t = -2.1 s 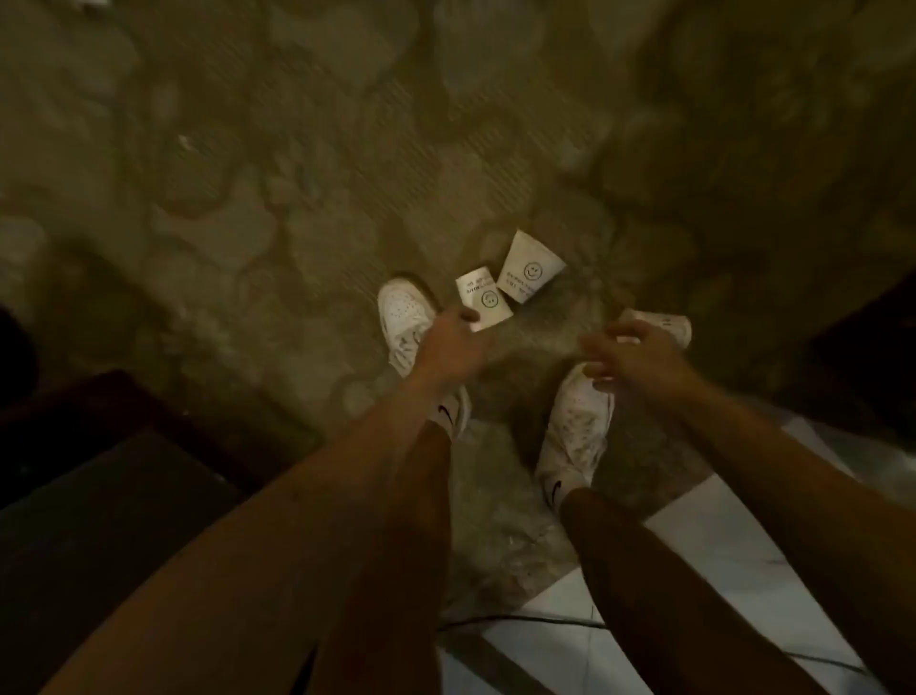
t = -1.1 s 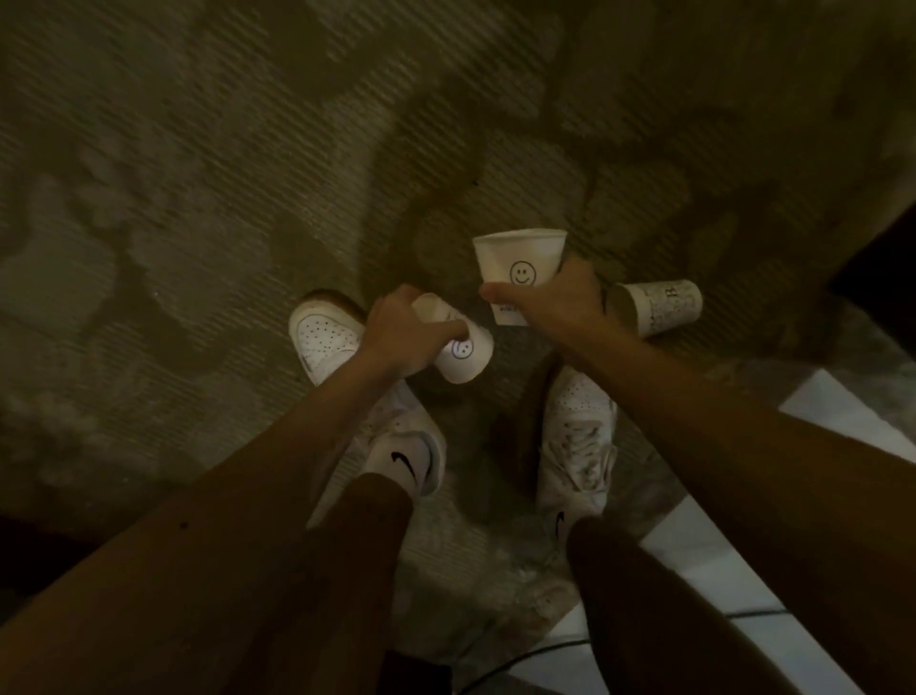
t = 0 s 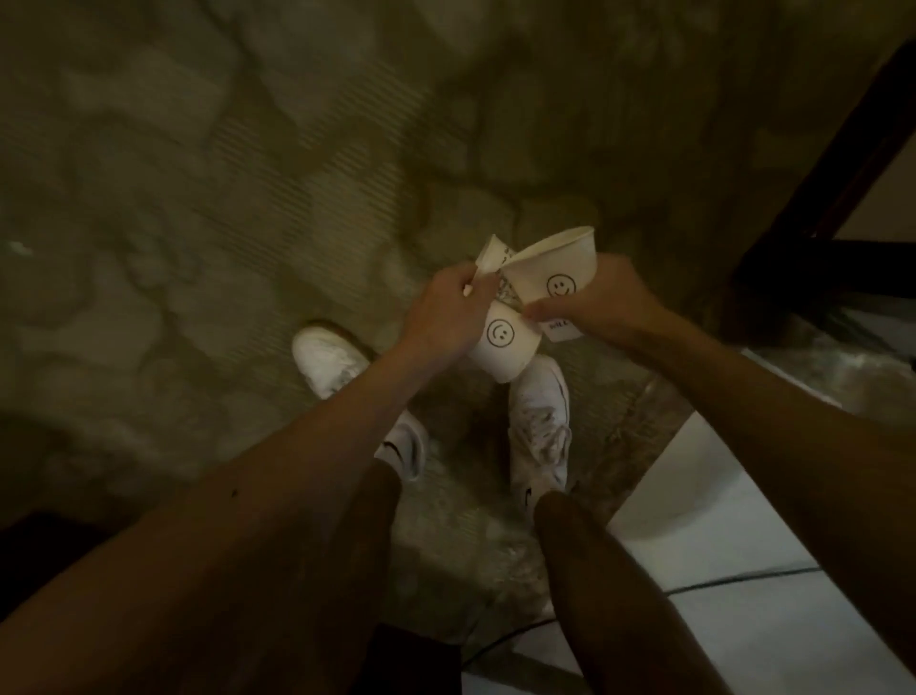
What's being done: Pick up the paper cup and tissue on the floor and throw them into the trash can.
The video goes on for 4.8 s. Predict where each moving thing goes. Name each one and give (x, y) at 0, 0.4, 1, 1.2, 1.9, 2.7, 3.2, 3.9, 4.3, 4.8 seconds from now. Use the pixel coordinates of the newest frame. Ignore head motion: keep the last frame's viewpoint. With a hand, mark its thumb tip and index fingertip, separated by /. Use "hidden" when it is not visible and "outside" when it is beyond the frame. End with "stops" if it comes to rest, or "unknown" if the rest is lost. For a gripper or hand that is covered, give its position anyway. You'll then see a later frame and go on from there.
white smiley paper cup: (502, 340) hidden hidden hidden hidden outside hidden hidden hidden hidden
white smiley paper cup: (555, 281) hidden hidden hidden hidden outside outside hidden hidden hidden
paper cup with dense print: (495, 267) hidden hidden hidden hidden outside hidden hidden hidden hidden

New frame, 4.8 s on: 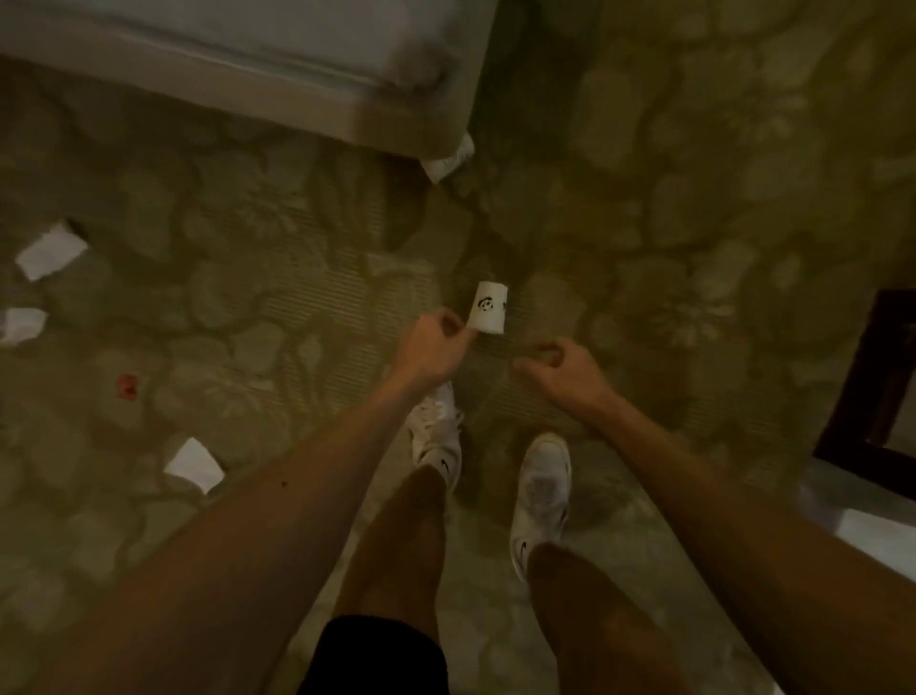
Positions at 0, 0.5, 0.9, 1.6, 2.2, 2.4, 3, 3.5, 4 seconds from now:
paper cup with panda print: (488, 308) (490, 303) (492, 218) (544, 272) hidden hidden hidden outside outside
white smiley paper cup: (448, 159) (448, 159) (448, 159) (498, 248) hidden hidden hidden outside outside
left hand: (473, 326)/(465, 324) (488, 295)/(480, 279) (457, 173)/(423, 173) (502, 237)/(490, 223) unknown
right hand: (511, 358)/(530, 344) (483, 298)/(496, 292) (481, 210)/(501, 203) (534, 257)/(550, 238) unknown

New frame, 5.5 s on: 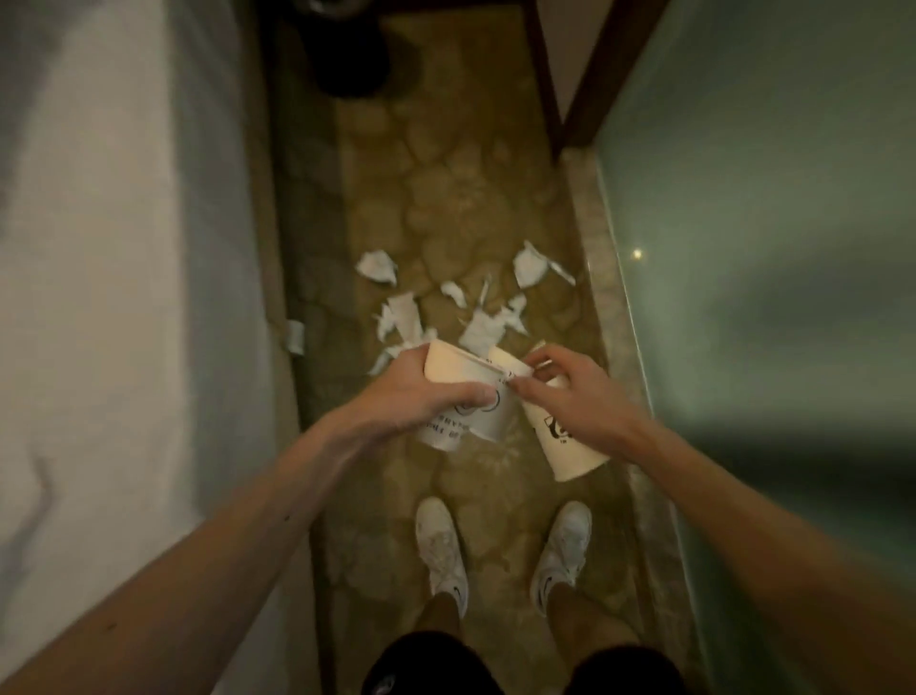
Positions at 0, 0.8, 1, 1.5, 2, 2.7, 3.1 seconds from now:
paper cup with panda print: (567, 430) outside outside outside outside outside outside
white smiley paper cup: (454, 394) outside outside outside outside outside outside
white smiley paper cup: (498, 396) outside outside outside outside outside hidden
left hand: (496, 401)/(479, 370) outside outside outside outside outside outside
right hand: (512, 375)/(517, 365) outside outside outside outside outside outside

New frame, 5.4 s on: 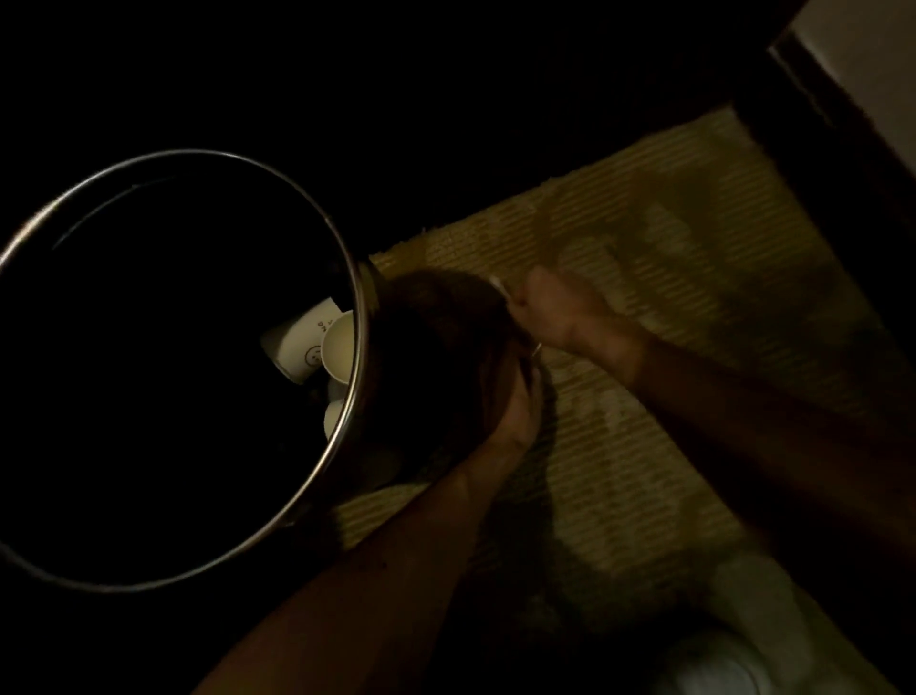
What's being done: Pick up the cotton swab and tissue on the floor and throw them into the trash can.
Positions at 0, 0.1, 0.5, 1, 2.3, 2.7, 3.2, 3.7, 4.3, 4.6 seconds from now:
white cotton swab: (502, 289) (555, 301) (844, 597) hidden outside outside hidden hidden hidden hidden
white cotton swab: hidden (558, 363) hidden hidden outside outside hidden hidden hidden hidden
right hand: (516, 301)/(522, 308) (559, 318)/(569, 329) outside unknown

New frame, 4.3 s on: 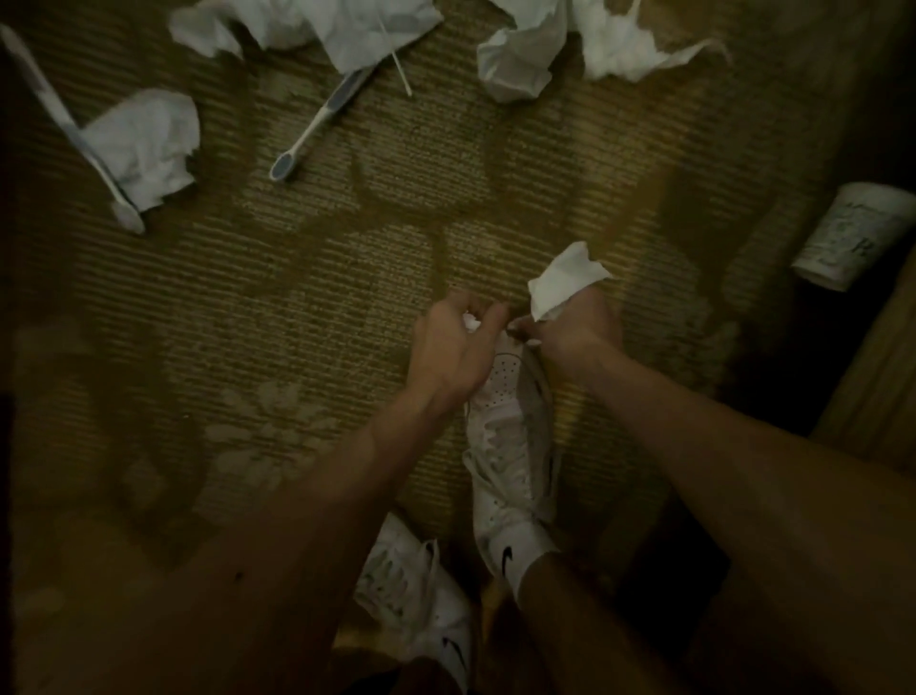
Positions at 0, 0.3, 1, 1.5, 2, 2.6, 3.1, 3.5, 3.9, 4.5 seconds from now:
crumpled white tissue: (471, 322) (399, 445) hidden outside outside hidden hidden hidden hidden hidden
long white tissue piece: (567, 279) (488, 287) hidden outside outside hidden hidden hidden hidden hidden
flat wrinkled white tissue: (145, 146) (145, 146) (145, 146) (145, 146) (145, 146) (145, 146) (145, 146) (145, 146) (155, 123) hidden
white and gray toothbrush: (69, 126) (69, 126) (69, 126) (69, 126) (69, 126) (69, 126) (69, 126) (69, 126) (69, 126) (43, 101)
white and gray toothbrush: (323, 118) (323, 118) (323, 118) (323, 118) (323, 118) (323, 118) (323, 118) (323, 118) (325, 108) (261, 35)
square white tissue: (372, 26) (372, 26) (372, 26) (372, 26) (372, 26) (372, 26) (372, 26) (372, 26) (372, 26) outside
left hand: (501, 302)/(492, 324) (439, 269)/(442, 313) unknown
right hand: (525, 296)/(544, 304) (440, 317)/(455, 315) unknown

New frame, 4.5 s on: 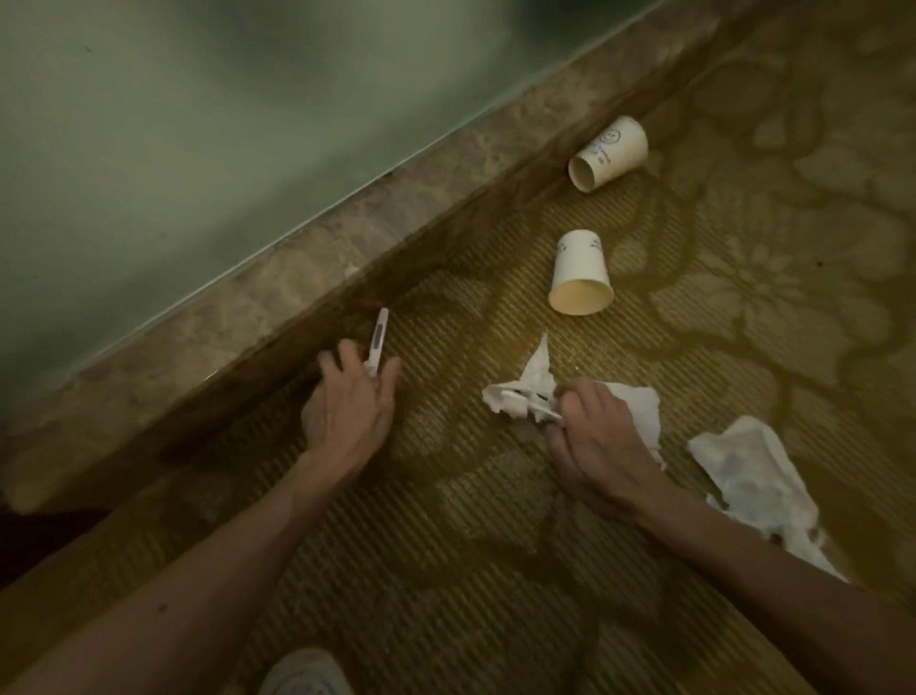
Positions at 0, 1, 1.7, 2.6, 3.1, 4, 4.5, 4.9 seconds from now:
flat wrinkled white tissue: hidden (622, 516) (662, 528) (729, 405) hidden hidden hidden hidden
white and gray toothbrush: (375, 358) (622, 491) (663, 453) (736, 328) hidden hidden hidden hidden
white and gray toothbrush: (548, 413) (727, 452) (826, 510) (912, 382) hidden hidden hidden hidden
square white tissue: (633, 417) (678, 535) hidden hidden hidden hidden hidden hidden
twisted white tissue scrap: (525, 385) (638, 444) (648, 445) (700, 314) hidden hidden hidden hidden
large torn white tissue: (761, 484) (761, 484) (769, 503) (804, 398) hidden hidden hidden hidden
left hand: (391, 359)/(361, 359) (675, 421)/(692, 467) (679, 474)/(670, 465) (734, 350)/(734, 380) unknown
right hand: (550, 419)/(558, 418) (636, 467)/(672, 466) (766, 524)/(787, 531) (818, 406)/(837, 428) unknown

